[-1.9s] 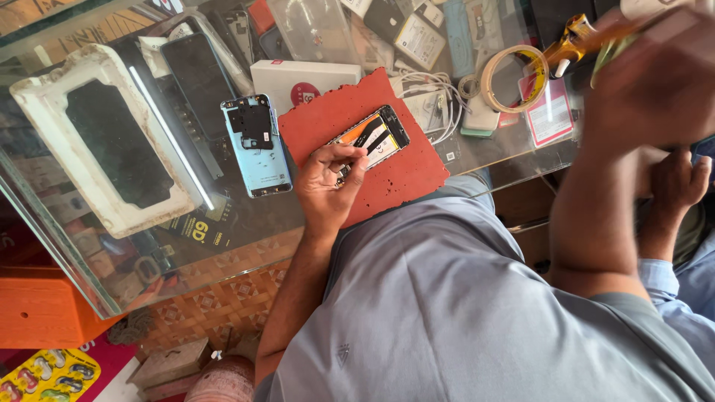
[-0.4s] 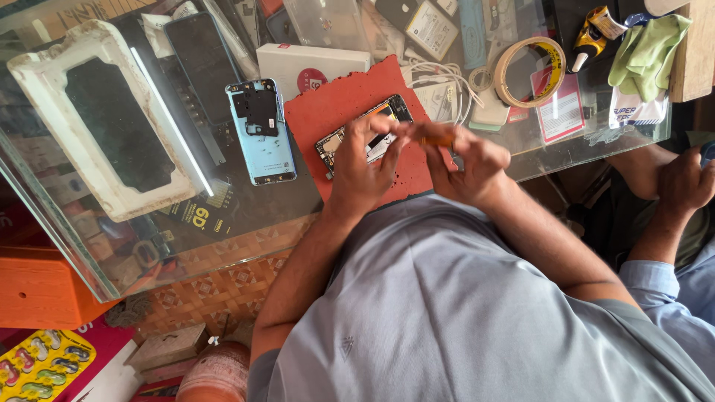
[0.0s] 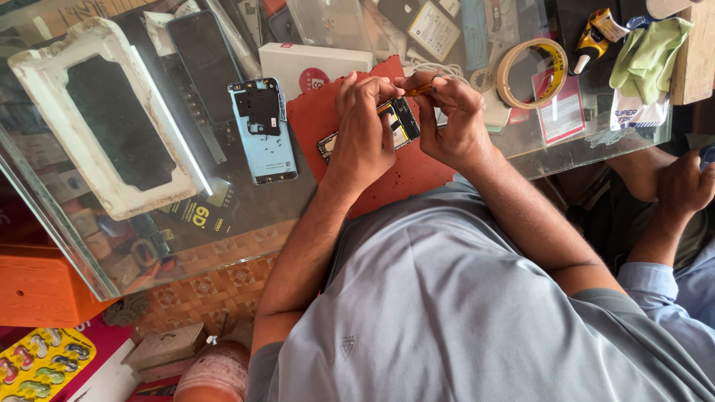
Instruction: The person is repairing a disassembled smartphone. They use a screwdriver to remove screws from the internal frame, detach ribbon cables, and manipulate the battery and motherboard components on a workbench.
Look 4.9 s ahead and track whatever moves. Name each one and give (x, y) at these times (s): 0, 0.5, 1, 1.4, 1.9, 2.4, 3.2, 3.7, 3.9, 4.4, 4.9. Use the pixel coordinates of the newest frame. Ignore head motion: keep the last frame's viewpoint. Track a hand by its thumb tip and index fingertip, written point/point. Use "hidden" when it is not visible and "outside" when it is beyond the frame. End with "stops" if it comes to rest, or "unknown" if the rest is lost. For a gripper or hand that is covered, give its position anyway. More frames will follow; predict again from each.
orange precision screwdriver: (420, 90) (414, 88) (412, 85) (417, 87) (414, 87) (432, 85) (521, 90) (519, 113) (486, 142) (459, 180) (449, 181)
left hand: (384, 113)/(388, 86) (404, 122)/(387, 92) (412, 128)/(404, 110) (414, 133)/(403, 113) (414, 135)/(406, 109) (422, 131)/(406, 106) (268, 155)/(263, 155) (302, 161)/(292, 160) (359, 169)/(348, 162) (410, 177)/(389, 173) (410, 177)/(390, 174)
right hand: (423, 94)/(437, 81) (403, 97)/(426, 78) (405, 92)/(429, 65) (400, 97)/(430, 79) (402, 95)/(423, 84) (417, 93)/(444, 74) (498, 92)/(567, 82) (497, 120)/(566, 108) (462, 149)/(523, 144) (437, 182)/(496, 183) (430, 182)/(484, 184)

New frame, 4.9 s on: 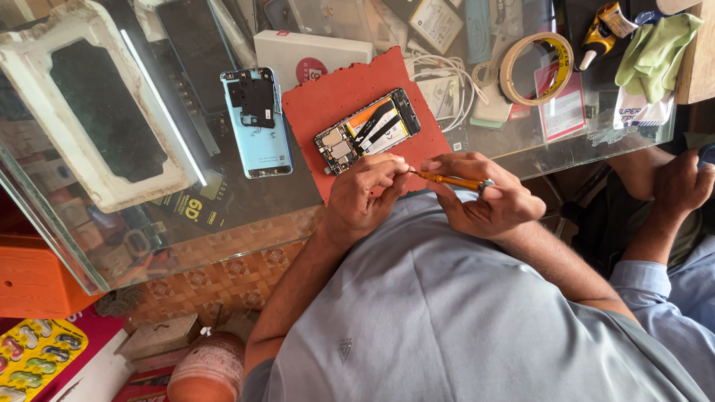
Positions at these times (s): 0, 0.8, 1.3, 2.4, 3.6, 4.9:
orange precision screwdriver: (452, 181) (461, 138) (443, 143) (422, 114) (409, 109) (484, 86)
left hand: (410, 175)/(390, 172) (406, 146)/(376, 138) (406, 143)/(379, 136) (391, 130)/(383, 106) (407, 129)/(398, 101) (413, 134)/(396, 104)
right hand: (432, 181)/(490, 187) (447, 143)/(502, 129) (429, 152)/(465, 140) (403, 118)/(436, 102) (404, 130)/(431, 107) (452, 95)/(520, 80)

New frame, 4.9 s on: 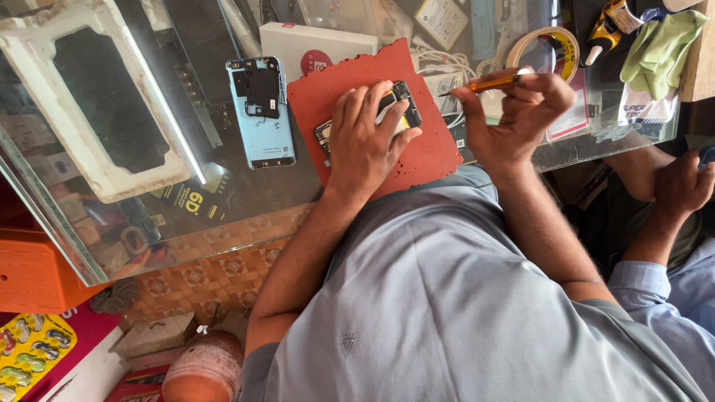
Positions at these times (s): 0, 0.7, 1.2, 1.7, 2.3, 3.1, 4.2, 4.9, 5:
orange precision screwdriver: (492, 84) (503, 90) (524, 93) (530, 94) (524, 96) (460, 159) (435, 123) (428, 128) (420, 125)
opened smartphone with exposed battery: (374, 123) (367, 122) (358, 125) stops
left hand: (419, 131)/(403, 100) (414, 123)/(396, 95) (274, 120)/(271, 118) (259, 131)/(257, 132) (255, 124)/(249, 132) (387, 162)/(363, 157) (399, 128)/(399, 117) (406, 125)/(399, 116) (407, 126)/(396, 107)
right hand: (459, 92)/(528, 78) (470, 103)/(537, 87) (493, 108)/(568, 90) (498, 105)/(574, 93) (495, 110)/(574, 95) (438, 165)/(495, 162) (433, 128)/(454, 117) (409, 127)/(442, 120) (412, 143)/(442, 127)

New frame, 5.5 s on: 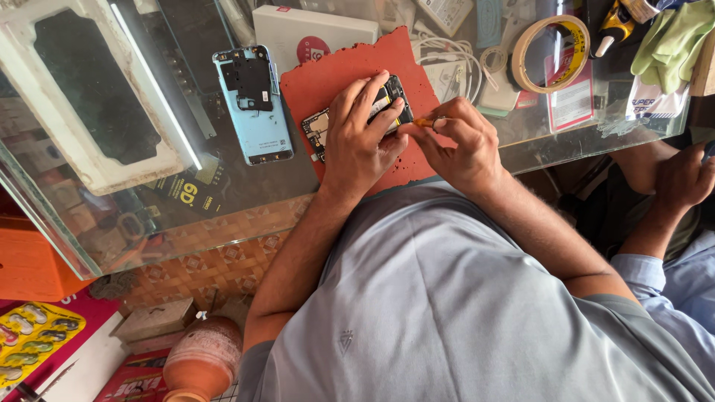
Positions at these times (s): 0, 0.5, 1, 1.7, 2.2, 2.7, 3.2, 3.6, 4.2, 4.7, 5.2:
orange precision screwdriver: (426, 123) (428, 120) (433, 118) (420, 121) (430, 120) (424, 106) (416, 107) (441, 98) (465, 85) (405, 107) (429, 110)
opened smartphone with exposed battery: (357, 119) (358, 118) (359, 119) (359, 120) (359, 120) (356, 117) (355, 118) (355, 120) (354, 123) (356, 126) (376, 124)
left hand: (404, 126)/(399, 101) (404, 127)/(399, 102) (403, 125)/(400, 102) (410, 126)/(401, 102) (404, 125)/(385, 90) (406, 126)/(376, 85) (406, 126)/(375, 82) (406, 125)/(389, 87) (295, 107)/(275, 77) (285, 94)/(235, 64) (258, 123)/(240, 54)
right hand: (403, 124)/(435, 116) (402, 120)/(441, 112) (404, 116)/(445, 107) (417, 143)/(439, 127) (414, 122)/(448, 110) (419, 112)/(442, 98) (409, 110)/(436, 102) (423, 105)/(468, 92) (464, 99)/(481, 57) (394, 142)/(379, 78) (414, 146)/(408, 80)

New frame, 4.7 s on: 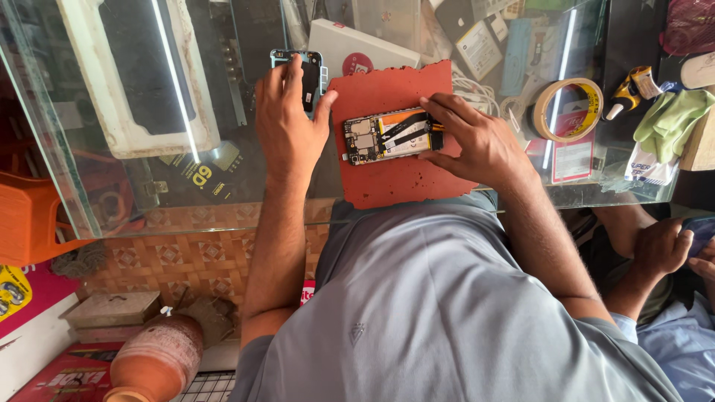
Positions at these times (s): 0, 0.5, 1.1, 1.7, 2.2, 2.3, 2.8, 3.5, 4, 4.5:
orange precision screwdriver: (440, 127) (460, 135) stops
opened smartphone with exposed battery: (393, 135) (411, 137) stops
black plastic motherboard cover: (304, 83) (304, 86) (305, 89) (323, 121) (377, 139) (378, 140) (379, 137) (388, 140) (389, 136) (391, 131)
left hand: (332, 94)/(296, 56) (301, 114)/(309, 47) (296, 116)/(301, 48) (327, 150)/(322, 117) (368, 167)/(374, 143) (370, 167)/(378, 142) (376, 166)/(383, 147) (388, 164)/(383, 148) (383, 167)/(407, 130) (382, 140)/(391, 103)
right hand: (422, 157)/(423, 97) (439, 165)/(447, 104) (441, 162)/(447, 102) (438, 166)/(445, 99) (439, 168)/(448, 103) stops

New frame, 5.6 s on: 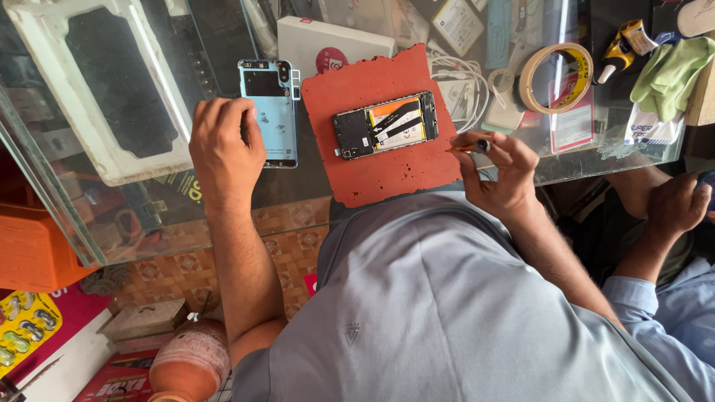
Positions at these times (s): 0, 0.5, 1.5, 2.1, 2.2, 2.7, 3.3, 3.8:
orange precision screwdriver: (467, 147) (462, 158) (484, 167) (466, 160) (464, 154) (453, 96) (436, 92) (443, 83)
left hand: (251, 108)/(248, 107) (264, 121)/(254, 124) (424, 160)/(404, 143) (426, 139)/(408, 126) (426, 135)/(409, 120) (400, 114)/(414, 73) (425, 127)/(410, 93) (431, 140)/(425, 103)
right hand: (461, 152)/(495, 137) (451, 164)/(469, 157) (461, 170)/(519, 176) (442, 152)/(476, 160) (442, 146)/(474, 154) (449, 99)/(474, 94) (432, 107)/(463, 90) (426, 87)/(470, 67)

